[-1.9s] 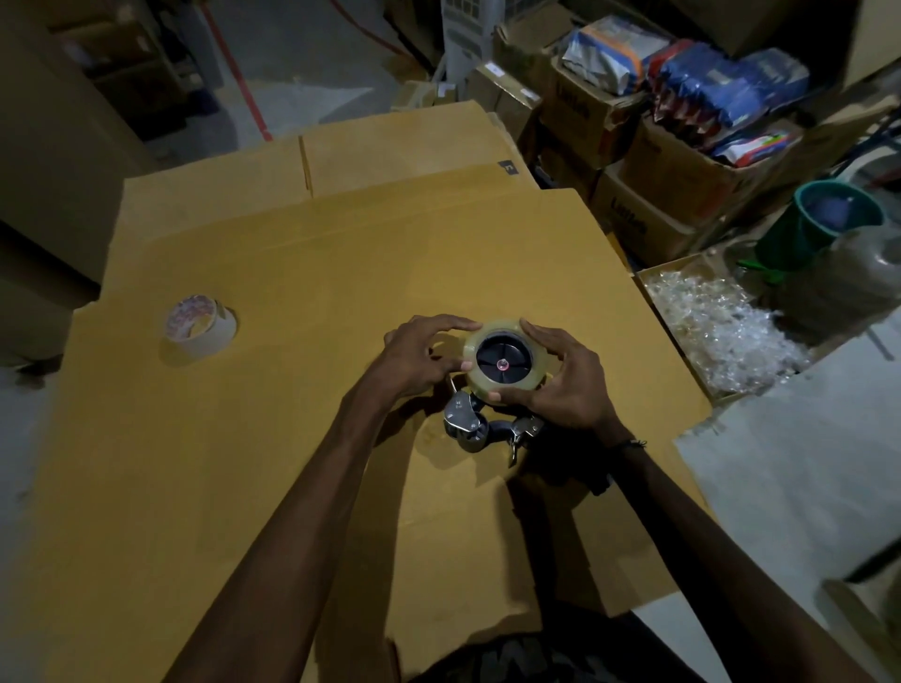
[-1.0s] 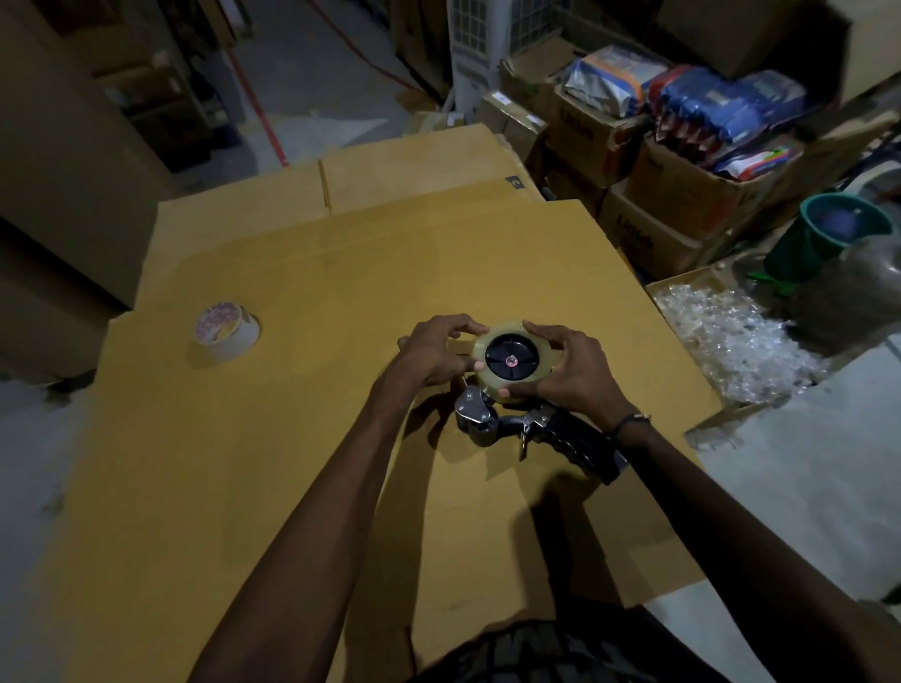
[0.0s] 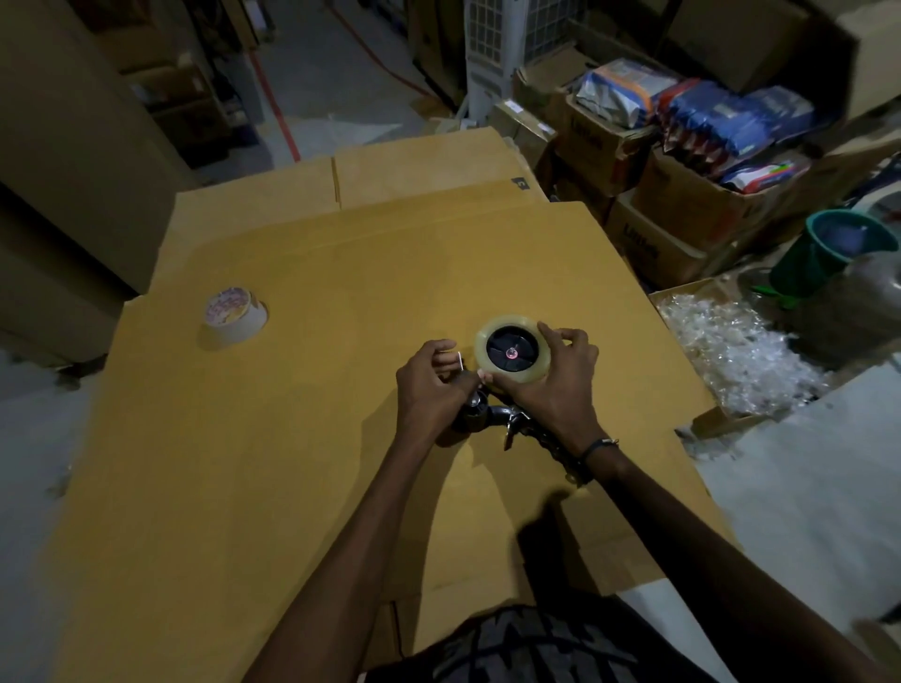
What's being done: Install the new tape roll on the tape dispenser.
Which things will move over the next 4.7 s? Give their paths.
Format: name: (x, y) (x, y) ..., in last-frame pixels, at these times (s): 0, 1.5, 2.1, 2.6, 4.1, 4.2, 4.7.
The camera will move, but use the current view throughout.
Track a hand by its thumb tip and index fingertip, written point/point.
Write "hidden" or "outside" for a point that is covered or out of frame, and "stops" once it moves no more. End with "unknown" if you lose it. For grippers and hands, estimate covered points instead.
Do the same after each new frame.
left hand: (484, 373)/(455, 347) (485, 383)/(477, 348) (483, 389)/(480, 375) (486, 391)/(477, 389) (459, 408)/(453, 412) (460, 409)/(452, 417) (455, 424)/(447, 427)
right hand: (481, 375)/(539, 327) (536, 382)/(509, 319) (539, 376)/(512, 316) (540, 375)/(513, 315) (550, 382)/(498, 325) (552, 380)/(497, 326) (540, 383)/(496, 321)

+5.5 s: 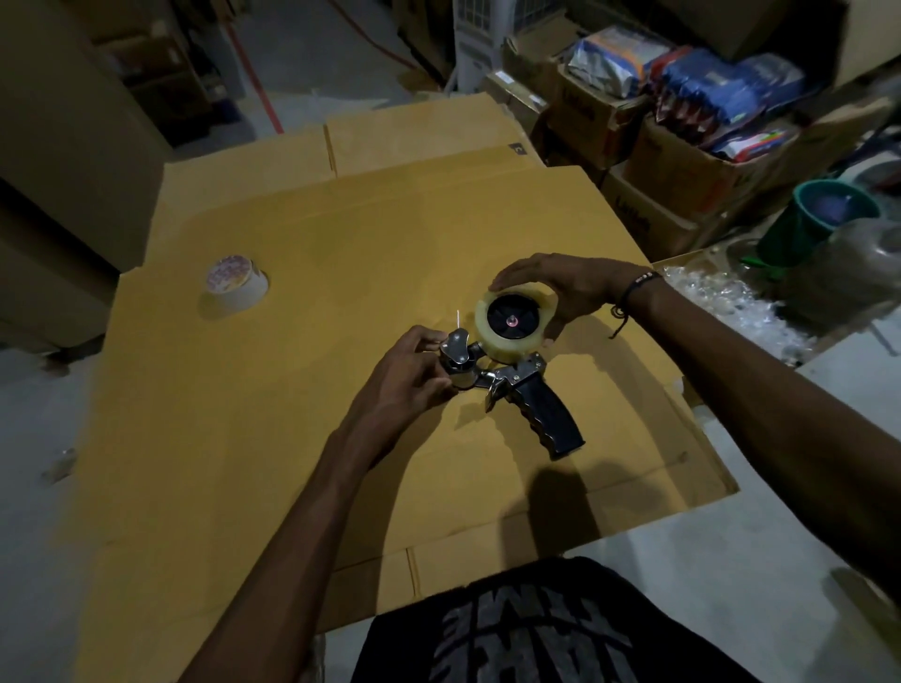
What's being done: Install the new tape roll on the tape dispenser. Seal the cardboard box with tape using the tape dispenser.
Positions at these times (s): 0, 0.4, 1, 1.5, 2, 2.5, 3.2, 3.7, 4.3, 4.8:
black and metal tape dispenser: (512, 377) (509, 382) (501, 391) (502, 388) (504, 388) (502, 374) (500, 341) (507, 334) (520, 314) (530, 360)
clear packing tape roll: (512, 321) (505, 325) (496, 332) (495, 332) (497, 329) (490, 320) (492, 278) (508, 269) (509, 246) (515, 303)
left hand: (444, 379)/(443, 388) (445, 390)/(442, 394) (446, 396)/(437, 401) (445, 397)/(437, 400) (460, 389)/(437, 351) (472, 377)/(446, 344) (472, 357)/(444, 318) (475, 356)/(455, 305) (458, 359)/(448, 333) (455, 358)/(447, 345)
right hand: (548, 342)/(498, 284) (520, 391)/(533, 327) (482, 417)/(524, 350) (489, 402)/(538, 346) (533, 367)/(551, 365) (514, 349)/(555, 355) (500, 334)/(533, 334) (511, 331)/(541, 325) (519, 323)/(564, 294) (523, 378)/(568, 340)

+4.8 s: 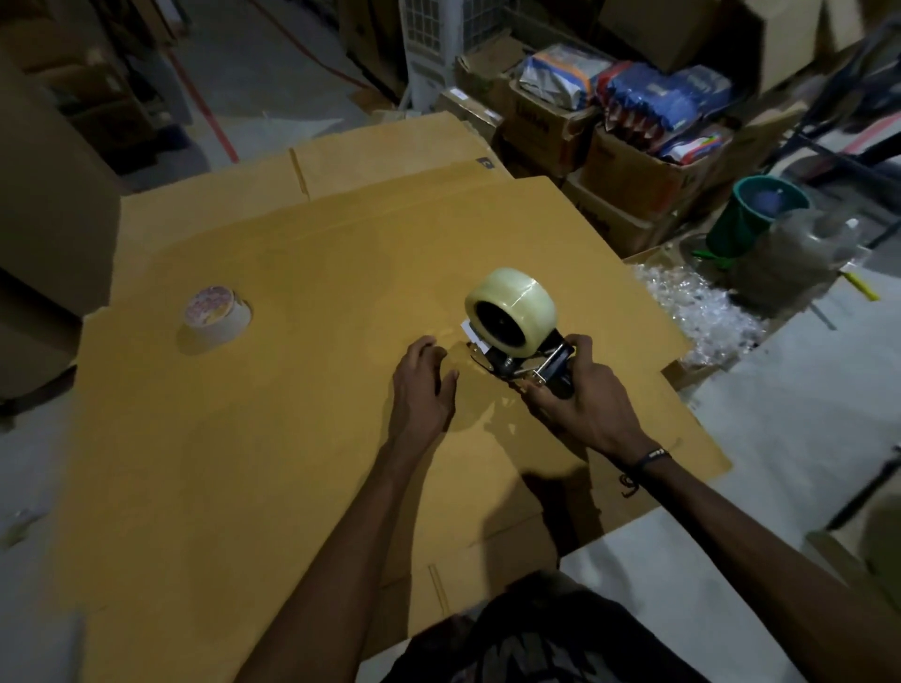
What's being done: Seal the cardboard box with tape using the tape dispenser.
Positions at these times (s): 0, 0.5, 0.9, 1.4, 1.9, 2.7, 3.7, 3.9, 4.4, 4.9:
black and metal tape dispenser: (529, 366) (532, 366) (537, 370) (531, 372) (543, 382) (600, 437) (693, 540) (693, 543) (747, 620) (743, 610)
clear packing tape roll: (510, 313) (509, 311) (514, 316) (512, 316) (528, 326) (582, 374) (679, 476) (681, 474) (737, 548) (722, 538)
left hand: (453, 371)/(443, 359) (480, 393)/(453, 353) (484, 393)/(454, 352) (484, 394)/(455, 353) (485, 394)/(455, 354) (517, 430)/(483, 392) (528, 438)/(488, 397) (592, 465)/(546, 410) (588, 466)/(543, 413) (586, 460)/(541, 408)
right hand: (524, 384)/(563, 344) (522, 386)/(555, 353) (526, 390)/(555, 349) (525, 387)/(560, 331) (534, 403)/(570, 349) (589, 455)/(626, 405) (686, 567)/(727, 508) (691, 573)/(729, 514) (753, 654)/(797, 582) (753, 639)/(786, 576)

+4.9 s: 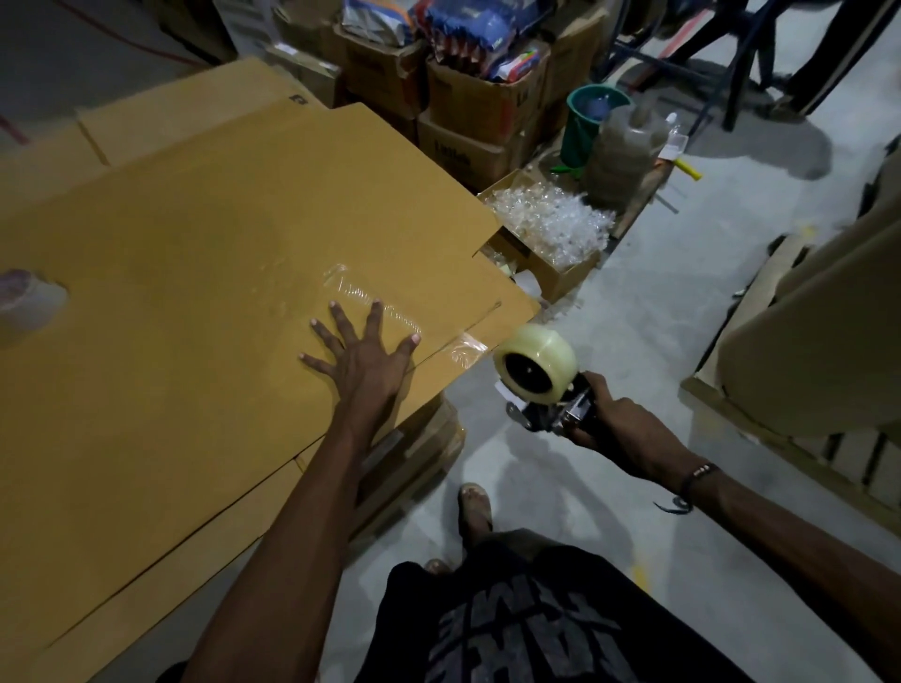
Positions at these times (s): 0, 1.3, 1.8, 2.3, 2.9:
black and metal tape dispenser: (558, 411) (422, 211) (310, 164) (301, 171) (268, 176)
clear packing tape roll: (535, 363) (366, 223) (273, 183) (266, 186) (248, 188)
left hand: (418, 334)/(376, 305) (317, 310)/(283, 286) (239, 267)/(199, 256) (212, 257)/(176, 246) (139, 255)/(105, 232)
right hand: (566, 428)/(583, 375) (441, 262)/(429, 201) (342, 212)/(315, 161) (315, 238)/(298, 184) (267, 217)/(267, 161)

